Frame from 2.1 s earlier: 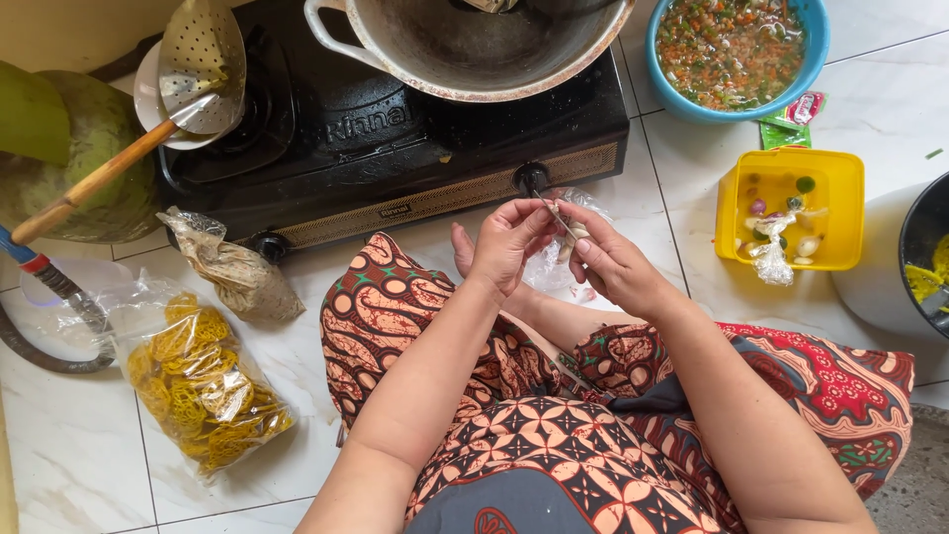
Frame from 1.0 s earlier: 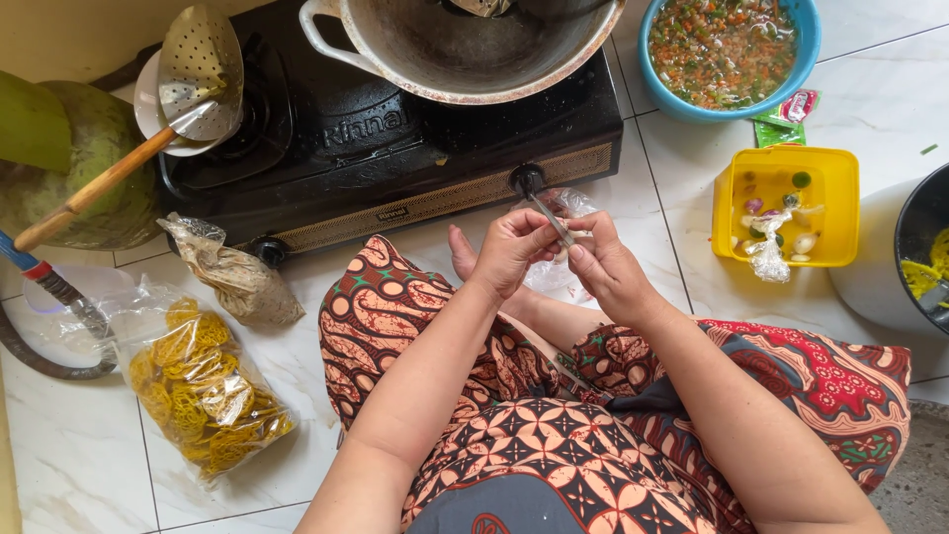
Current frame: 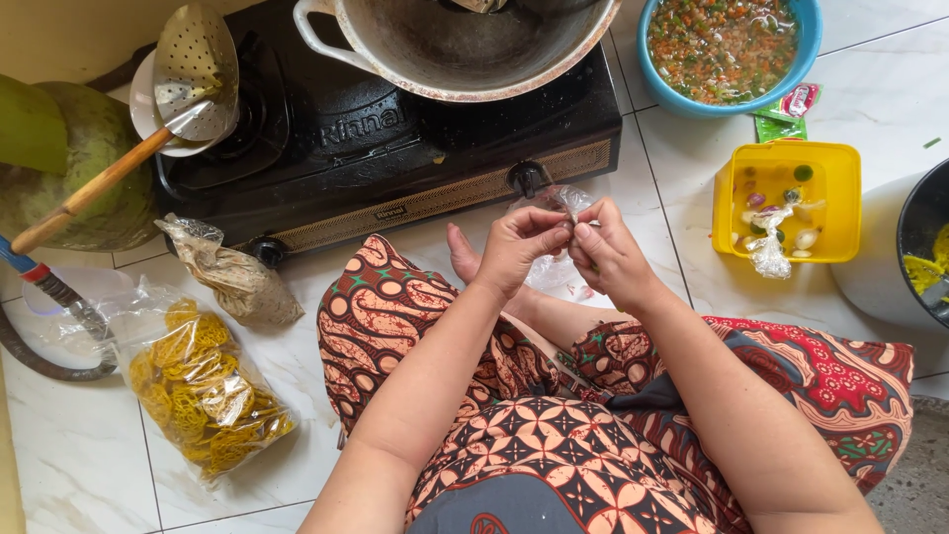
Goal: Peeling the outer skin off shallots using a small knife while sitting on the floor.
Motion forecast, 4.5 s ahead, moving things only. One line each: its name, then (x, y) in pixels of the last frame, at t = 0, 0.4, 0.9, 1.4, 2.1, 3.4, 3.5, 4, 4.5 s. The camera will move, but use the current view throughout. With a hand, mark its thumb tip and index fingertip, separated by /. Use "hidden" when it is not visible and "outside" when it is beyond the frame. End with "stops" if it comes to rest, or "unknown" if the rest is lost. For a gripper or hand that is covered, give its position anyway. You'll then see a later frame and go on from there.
small green-handled knife: (574, 227) (584, 227) (594, 228) (583, 228) (574, 222) (569, 225) (573, 220) (570, 229) (572, 221)
small purple shallot: (571, 225) (569, 215) (567, 208) (555, 202) (556, 206) (549, 204) (554, 201) (544, 202) (551, 205)
left hand: (570, 234)/(563, 216) (566, 223)/(561, 202) (564, 224)/(552, 186) (553, 209)/(539, 187) (555, 213)/(545, 195) (546, 206)/(542, 189) (547, 207)/(547, 189) (544, 205)/(539, 190) (550, 209)/(545, 195)
right hand: (584, 220)/(578, 218) (595, 215)/(586, 212) (602, 216)/(589, 198) (587, 223)/(575, 181) (584, 223)/(562, 195) (570, 226)/(553, 192) (585, 222)/(565, 190) (573, 233)/(554, 194) (585, 223)/(566, 192)

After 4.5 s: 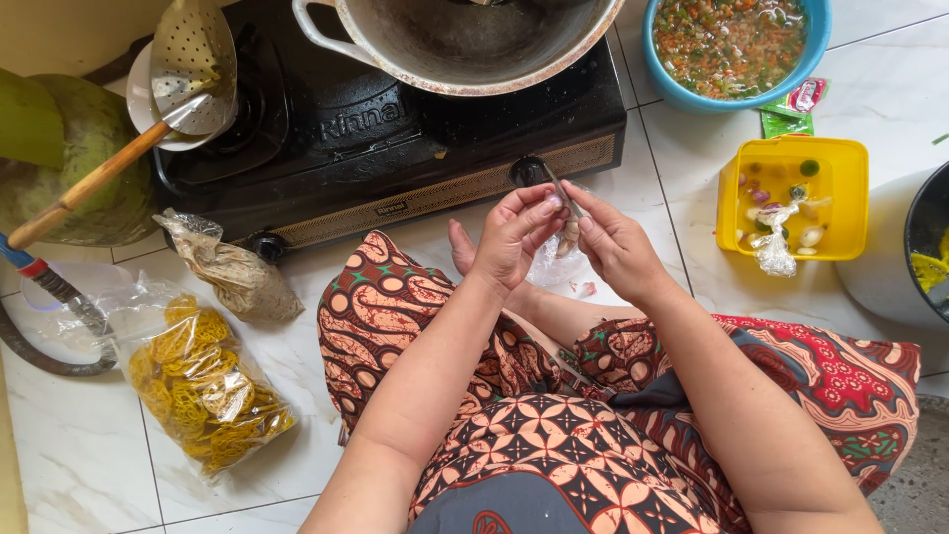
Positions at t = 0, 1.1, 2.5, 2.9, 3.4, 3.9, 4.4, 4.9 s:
small green-handled knife: (574, 215) (583, 214) (576, 222) (572, 224) (569, 219) (596, 207) (575, 220) (585, 210)
right hand: (587, 218)/(568, 186) (590, 217)/(571, 184) (581, 222)/(570, 175) (570, 225)/(555, 187) (573, 220)/(562, 198) (604, 203)/(591, 180) (583, 220)/(563, 195) (593, 210)/(578, 181)

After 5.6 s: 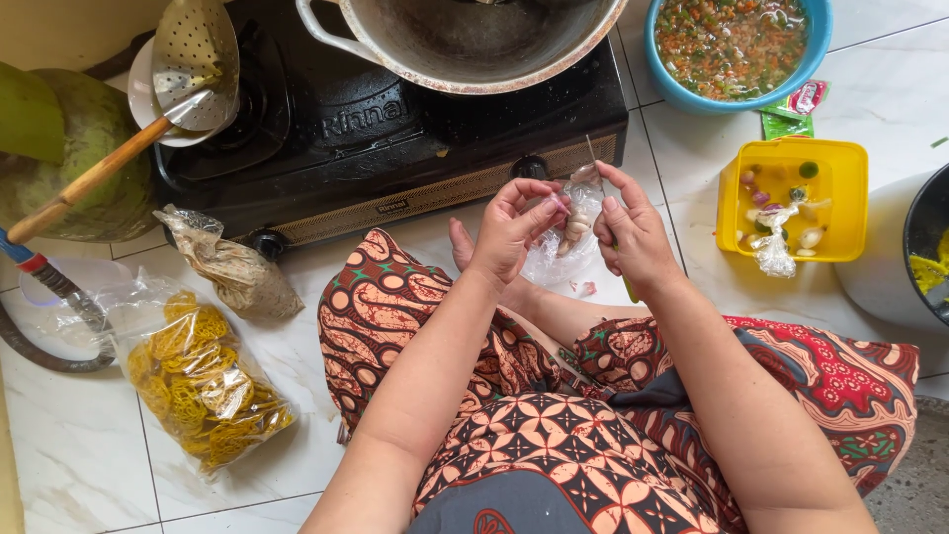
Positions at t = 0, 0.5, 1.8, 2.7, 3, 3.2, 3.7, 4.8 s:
small green-handled knife: (607, 205) (582, 212) (603, 200) (571, 217) (571, 214) (573, 213) (583, 217) (574, 226)
small purple shallot: (560, 200) (550, 197) (556, 200) (556, 202) (567, 209) (570, 212) (574, 220) (533, 195)
left hand: (554, 204)/(547, 190) (556, 206)/(539, 181) (555, 204)/(552, 174) (559, 205)/(550, 194) (567, 215)/(558, 203) (570, 222)/(559, 206) (578, 230)/(568, 210) (539, 198)/(528, 182)
right hand: (612, 195)/(601, 162) (592, 214)/(586, 200) (611, 198)/(594, 170) (579, 220)/(568, 193) (581, 217)/(574, 204) (584, 215)/(578, 208) (592, 208)/(586, 205) (578, 229)/(579, 222)

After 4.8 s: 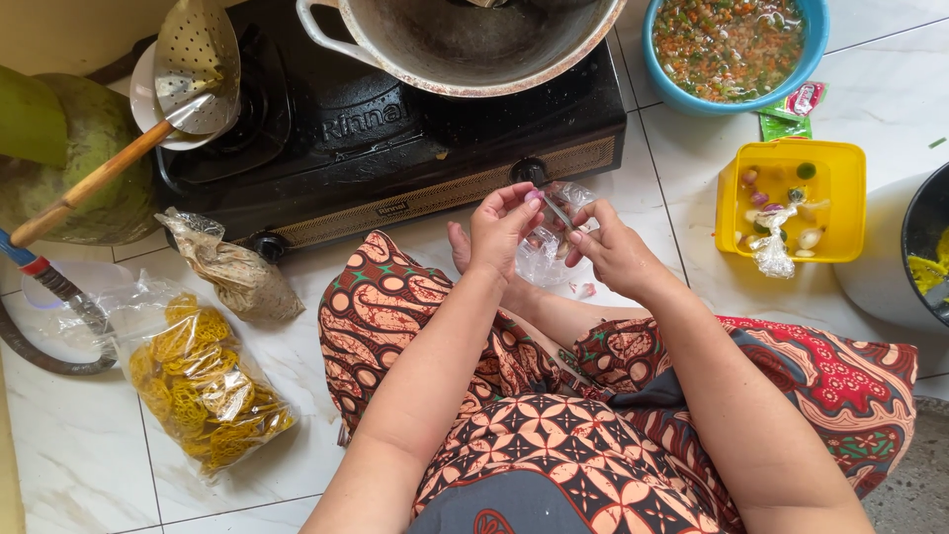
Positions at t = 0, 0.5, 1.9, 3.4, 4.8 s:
small green-handled knife: (572, 228) (599, 213) (678, 205) (618, 210) (614, 216)
small purple shallot: (532, 197) (572, 221) (794, 202) stops
left hand: (538, 201)/(527, 185) (578, 234)/(566, 198) (578, 246)/(583, 215) (550, 215)/(559, 197) (573, 223)/(567, 200)
right hand: (577, 232)/(578, 225) (580, 214)/(581, 211) (658, 194)/(653, 178) (600, 213)/(593, 191) (591, 221)/(590, 215)

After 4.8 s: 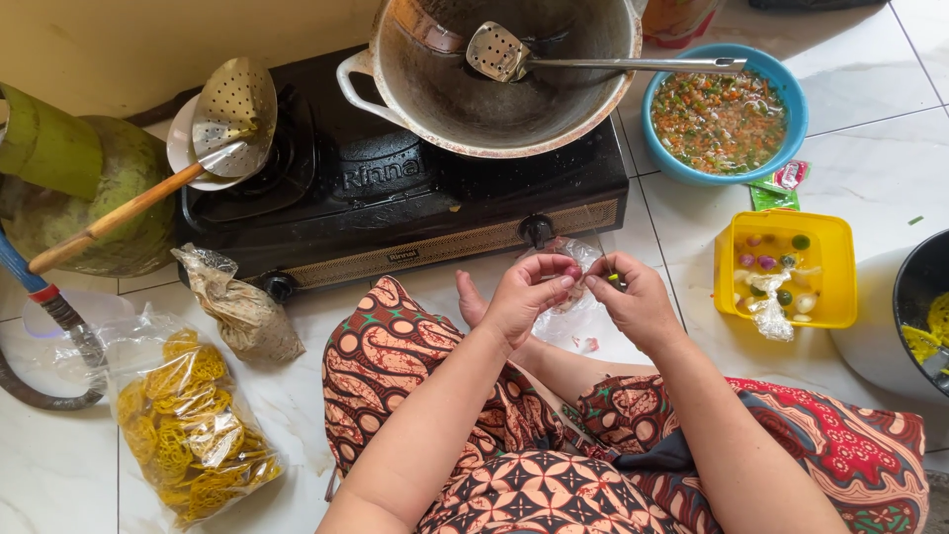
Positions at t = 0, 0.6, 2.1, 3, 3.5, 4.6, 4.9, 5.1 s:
small green-handled knife: (612, 276) (579, 278) (581, 271) (584, 275) (583, 271) (577, 272) (574, 269) (565, 266)
small reddish-purple shallot: (572, 271) (561, 263) (573, 275) (573, 268) (571, 262) (554, 255) (552, 252) (546, 252)
left hand: (574, 280)/(569, 260) (563, 264)/(557, 249) (578, 281)/(571, 264) (568, 268)/(568, 254) (574, 270)/(570, 247) (562, 267)/(547, 244) (558, 264)/(545, 241) (550, 262)/(536, 239)
right hand: (591, 280)/(590, 275) (593, 275)/(573, 249) (594, 269)/(582, 266) (597, 268)/(585, 260) (596, 265)/(584, 257) (590, 279)/(576, 250) (579, 284)/(568, 251) (575, 280)/(556, 249)

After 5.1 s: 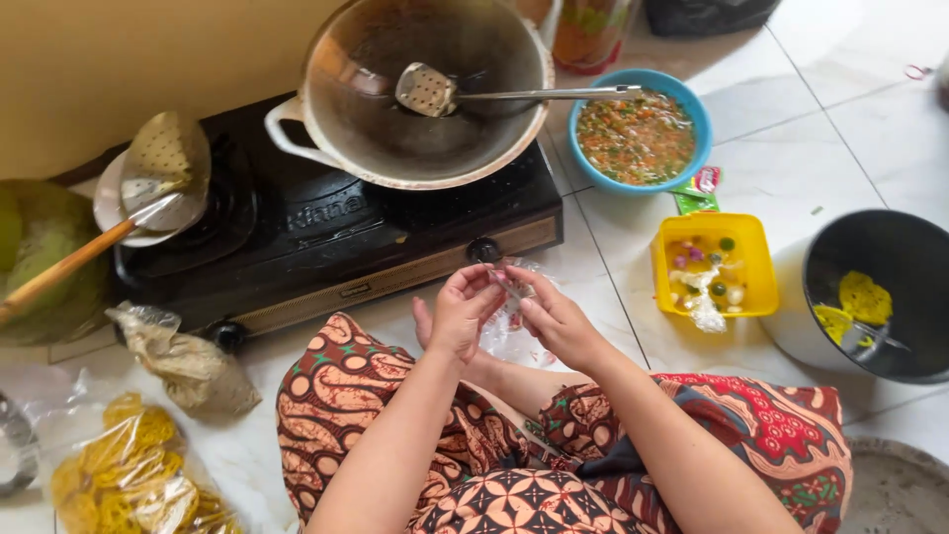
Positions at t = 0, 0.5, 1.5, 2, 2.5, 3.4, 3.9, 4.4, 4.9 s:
small green-handled knife: (516, 288) (511, 294) (651, 304) (735, 309) (538, 315) (550, 308) (537, 317) (535, 313) (547, 307)
small reddish-purple shallot: (498, 276) (496, 281) (513, 283) (518, 284) (516, 287) (518, 289) (517, 292) (519, 291) (525, 293)
left hand: (503, 285)/(488, 264) (505, 289)/(489, 271) (513, 285)/(502, 273) (520, 289)/(509, 272) (522, 297)/(510, 273) (524, 301)/(512, 274) (528, 307)/(515, 280) stops
right hand: (527, 300)/(506, 272) (521, 305)/(502, 273) (786, 478)/(729, 431) (776, 282)/(761, 254) (546, 321)/(536, 279) (553, 314)/(538, 275) (538, 324)/(523, 285) (536, 321)/(519, 281) (551, 310)/(534, 281)

